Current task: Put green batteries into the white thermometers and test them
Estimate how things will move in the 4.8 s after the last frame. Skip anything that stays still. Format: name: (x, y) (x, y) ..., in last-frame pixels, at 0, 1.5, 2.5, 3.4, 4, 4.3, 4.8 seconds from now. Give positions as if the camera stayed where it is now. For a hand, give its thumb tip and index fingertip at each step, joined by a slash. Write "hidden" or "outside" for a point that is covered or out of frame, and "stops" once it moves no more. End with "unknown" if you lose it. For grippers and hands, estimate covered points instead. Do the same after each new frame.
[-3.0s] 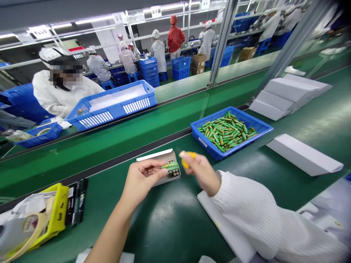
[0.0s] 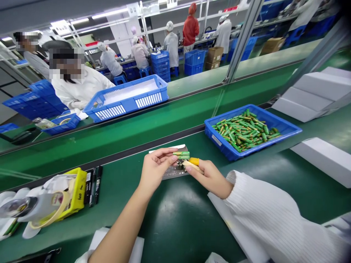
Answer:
small craft knife with cream handle: (189, 164) (200, 150) (227, 136) (187, 165) (188, 164) (188, 159) (187, 159)
pair of green batteries: (182, 156) (188, 162) hidden hidden hidden hidden hidden
left hand: (180, 156)/(178, 149) (186, 166)/(189, 161) (178, 168)/(180, 164) (179, 156)/(177, 149) (179, 156)/(175, 150) (184, 158)/(177, 155) (186, 159)/(176, 157)
right hand: (185, 167)/(188, 174) (188, 157)/(190, 161) (216, 139)/(216, 133) (185, 166)/(194, 176) (184, 163)/(192, 174) (185, 159)/(191, 170) (186, 160)/(189, 169)

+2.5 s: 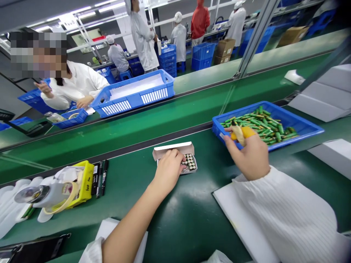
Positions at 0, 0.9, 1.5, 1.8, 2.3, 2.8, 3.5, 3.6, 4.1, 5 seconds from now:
small craft knife with cream handle: (238, 134) (194, 163) (194, 161) (194, 157) (194, 156) (196, 156) (214, 146) (211, 149) (265, 124) (252, 129)
pair of green batteries: hidden (186, 151) (186, 150) (189, 150) (189, 150) (185, 152) (195, 160) (195, 165) hidden hidden
left hand: (184, 165)/(186, 162) (185, 153)/(183, 146) (185, 154)/(182, 147) (191, 156)/(184, 152) (193, 156)/(182, 154) (182, 158)/(179, 156) (187, 158)/(191, 157) (183, 154)/(184, 153) (175, 165)/(181, 168) (181, 160)/(185, 159)
right hand: (225, 136)/(225, 130) (191, 163)/(201, 174) (191, 160)/(198, 172) (192, 157)/(197, 168) (193, 157)/(196, 167) (200, 150)/(204, 161) (196, 156)/(199, 155) (195, 160)/(199, 158) (248, 132)/(257, 134) (238, 133)/(238, 126)

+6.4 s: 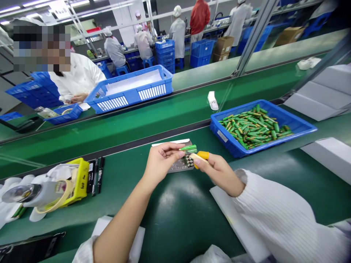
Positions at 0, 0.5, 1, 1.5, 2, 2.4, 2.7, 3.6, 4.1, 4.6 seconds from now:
small craft knife with cream handle: (195, 157) (209, 144) (256, 124) (249, 126) (205, 151) (194, 160) (196, 156) (231, 136) (208, 154) (211, 157)
pair of green batteries: (188, 149) (195, 156) hidden hidden hidden hidden hidden hidden hidden hidden
pair of green batteries: hidden hidden hidden hidden (180, 149) (187, 149) (189, 150) (210, 150) hidden hidden
white thermometer: (212, 101) (212, 101) (212, 101) (212, 101) (212, 101) (212, 101) (212, 101) (212, 101) (212, 101) (162, 110)
left hand: (187, 153)/(185, 146) (192, 161)/(195, 155) (180, 158)/(183, 157) (180, 155)/(182, 155) (181, 150)/(177, 147) (186, 151)/(183, 143) (190, 157)/(185, 149) (177, 152)/(178, 145) (185, 157)/(187, 159) (163, 118)/(161, 113)
right hand: (192, 159)/(197, 169) (197, 149)/(198, 154) (231, 131)/(235, 130) (234, 131)/(236, 128) (203, 154)/(209, 164) (191, 161)/(196, 171) (197, 153)/(203, 166) (213, 144)/(218, 144) (212, 155)/(214, 160) (240, 133)/(241, 129)

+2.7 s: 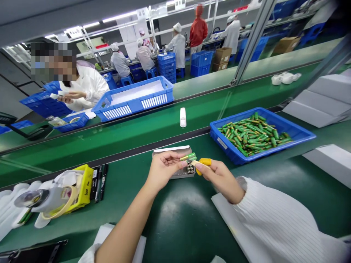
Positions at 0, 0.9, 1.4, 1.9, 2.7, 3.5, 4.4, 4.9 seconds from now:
small craft knife with cream handle: (195, 164) (228, 144) (208, 162) (212, 165) stops
pair of green batteries: (188, 157) (209, 157) hidden hidden hidden hidden hidden hidden
white thermometer: (183, 117) (183, 117) (183, 117) (163, 119) (123, 130) (110, 147) (121, 145) (126, 141)
pair of green batteries: hidden hidden hidden hidden (230, 121) (126, 155) (130, 154) (138, 148)
left hand: (189, 164)/(185, 157) (177, 159)/(178, 153) (185, 164)/(188, 166) (165, 126)/(162, 121) (126, 126)/(126, 118) (102, 136)/(110, 130) (102, 137)/(110, 123) (106, 137)/(115, 129)
right hand: (196, 160)/(202, 173) (212, 152)/(217, 151) (212, 162)/(214, 167) (239, 140)/(240, 137) (228, 108)/(234, 126) (128, 167)/(131, 171) (140, 137)/(144, 137) (130, 159)/(130, 143)

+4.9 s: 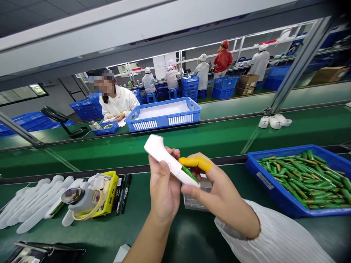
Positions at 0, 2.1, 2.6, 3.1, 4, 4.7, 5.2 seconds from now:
open white cardboard battery box: (196, 196) hidden hidden outside stops
white thermometer: (171, 161) (158, 158) (150, 154) (118, 154) stops
white thermometer: (264, 122) (264, 122) (264, 122) (264, 122) hidden (206, 121) (201, 153)
white thermometer: (275, 122) (275, 122) (275, 122) (275, 122) hidden (212, 123) (209, 158)
white thermometer: (284, 120) (284, 120) (284, 120) (284, 120) hidden (220, 123) (220, 156)
left hand: (162, 157)/(165, 149) (158, 156)/(157, 155) (153, 158)/(149, 156) unknown

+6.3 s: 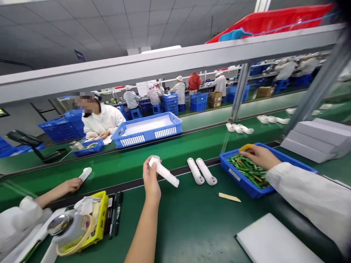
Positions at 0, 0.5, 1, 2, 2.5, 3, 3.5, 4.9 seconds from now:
white thermometer: (163, 172) (152, 181) (152, 181) (295, 161) outside outside outside hidden
pair of green batteries: hidden (176, 167) (168, 185) hidden hidden hidden hidden (162, 182)
left hand: (156, 162)/(154, 158) (136, 163)/(143, 159) (134, 165)/(141, 159) unknown

